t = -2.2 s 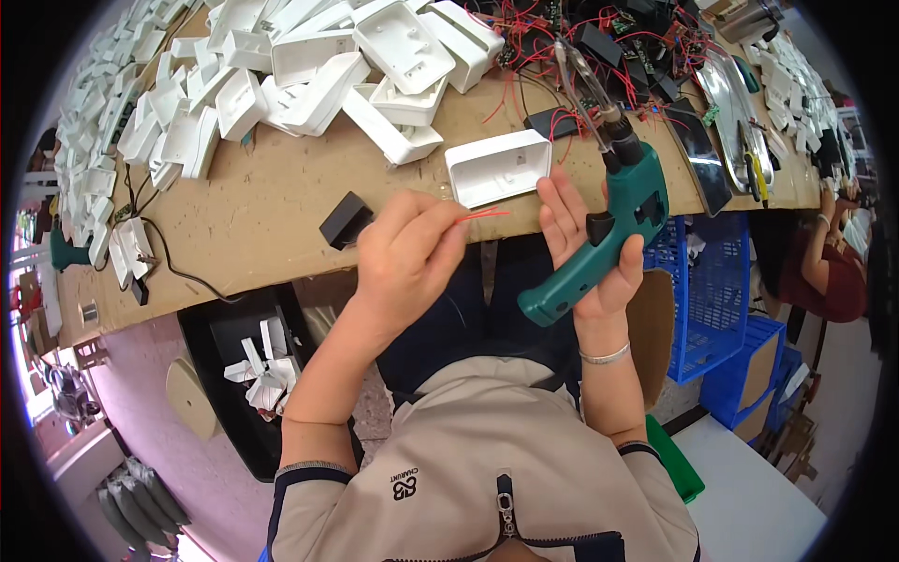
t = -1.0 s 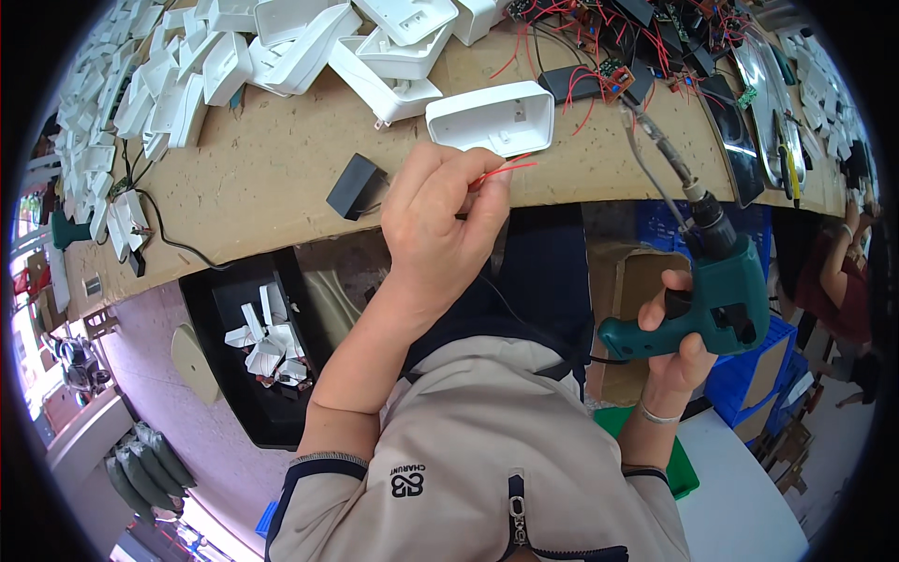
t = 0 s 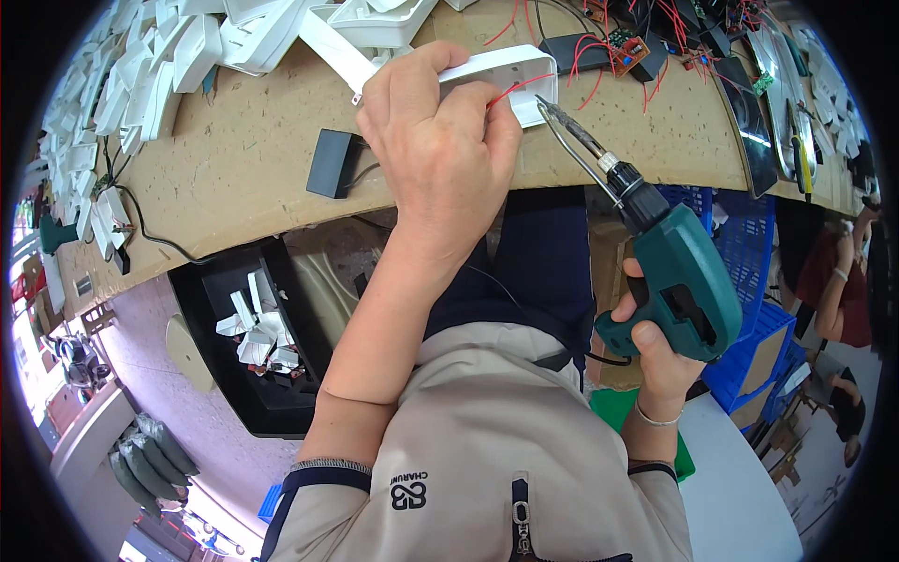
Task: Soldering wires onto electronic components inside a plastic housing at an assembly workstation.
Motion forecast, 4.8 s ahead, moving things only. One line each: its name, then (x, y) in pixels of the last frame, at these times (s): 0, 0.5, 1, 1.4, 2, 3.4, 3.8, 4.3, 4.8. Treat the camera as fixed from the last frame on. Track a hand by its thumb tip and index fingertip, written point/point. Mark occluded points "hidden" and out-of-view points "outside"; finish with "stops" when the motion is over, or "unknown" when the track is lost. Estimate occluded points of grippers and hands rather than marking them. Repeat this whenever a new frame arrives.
green soldering gun: (681, 270) (679, 255) (682, 247) (686, 246) (689, 242) (690, 245) (693, 255) (717, 290) (750, 295)
right hand: (636, 325)/(665, 245) (632, 311)/(662, 237) (631, 300)/(658, 246) (633, 298)/(661, 244) (635, 300)/(682, 228) (637, 308)/(681, 227) (642, 311)/(674, 248) (667, 353)/(702, 259) (708, 356)/(732, 260)

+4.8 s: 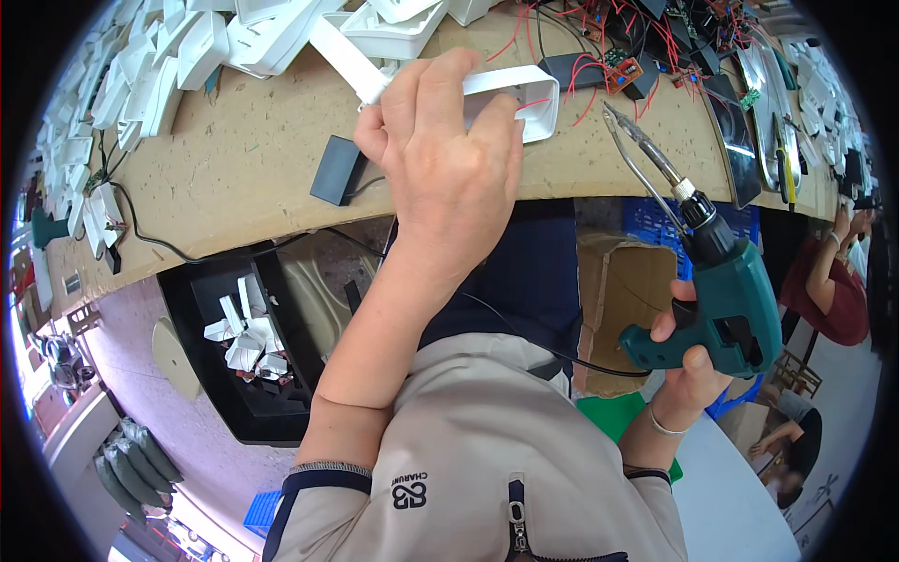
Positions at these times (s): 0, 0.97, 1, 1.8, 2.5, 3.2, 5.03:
green soldering gun: (733, 298) (724, 281) (723, 281) (688, 279) (677, 262) stops
left hand: (506, 126)/(503, 105) (509, 139)/(524, 123) (510, 139)/(523, 124) (498, 119)/(491, 119) (497, 109)/(495, 101) (491, 114)/(488, 114) (494, 112)/(490, 112)
right hand: (694, 356)/(716, 267) (688, 337)/(703, 250) unknown

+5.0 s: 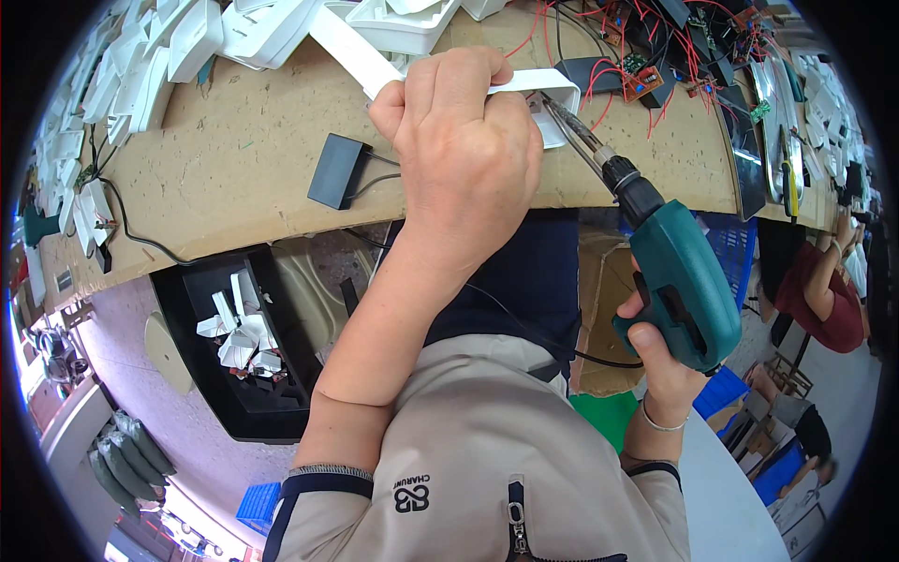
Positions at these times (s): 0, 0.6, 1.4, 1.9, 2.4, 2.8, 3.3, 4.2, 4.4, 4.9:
green soldering gun: (683, 274) (682, 285) (683, 276) (678, 272) (677, 271) (689, 292) (674, 284) hidden hidden (819, 234)
white plastic housing: (514, 104) (514, 104) (515, 103) (515, 104) (511, 103) (510, 104) (508, 106) (477, 93) (474, 100) (482, 96)
left hand: (509, 115)/(505, 115) (513, 111)/(513, 104) (515, 110)/(510, 102) (512, 110)/(511, 102) (510, 110)/(509, 102) (507, 113)/(503, 112) (486, 108)/(486, 97) (477, 91)/(460, 76) (477, 107)/(461, 79) (463, 133)/(478, 84)
right hand: (628, 325)/(664, 262) (628, 333)/(666, 271) (625, 323)/(664, 259) (625, 318)/(669, 251) (624, 320)/(665, 255) (639, 344)/(665, 269) (626, 341)/(661, 269) (853, 315)/(842, 252) unknown

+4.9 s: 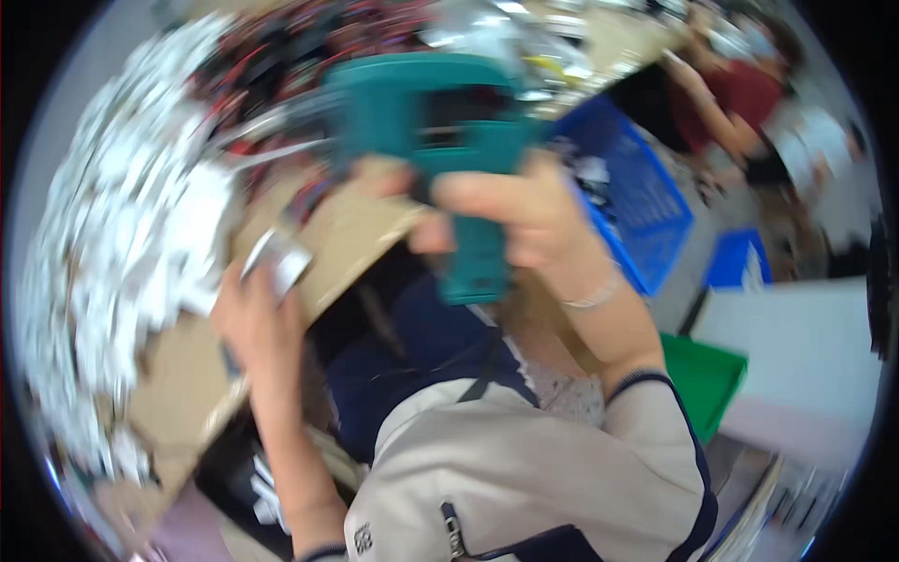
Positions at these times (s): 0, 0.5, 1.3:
green soldering gun: (435, 126) (535, 145) (501, 178)
white plastic housing: (272, 267) (164, 404) hidden
small black box with leads: (232, 360) (228, 384) hidden
left hand: (282, 293)/(263, 264) (174, 418)/(159, 386) (208, 413)/(198, 398)
right hand: (451, 184)/(412, 144) (561, 192)/(504, 161) (523, 223)/(471, 188)

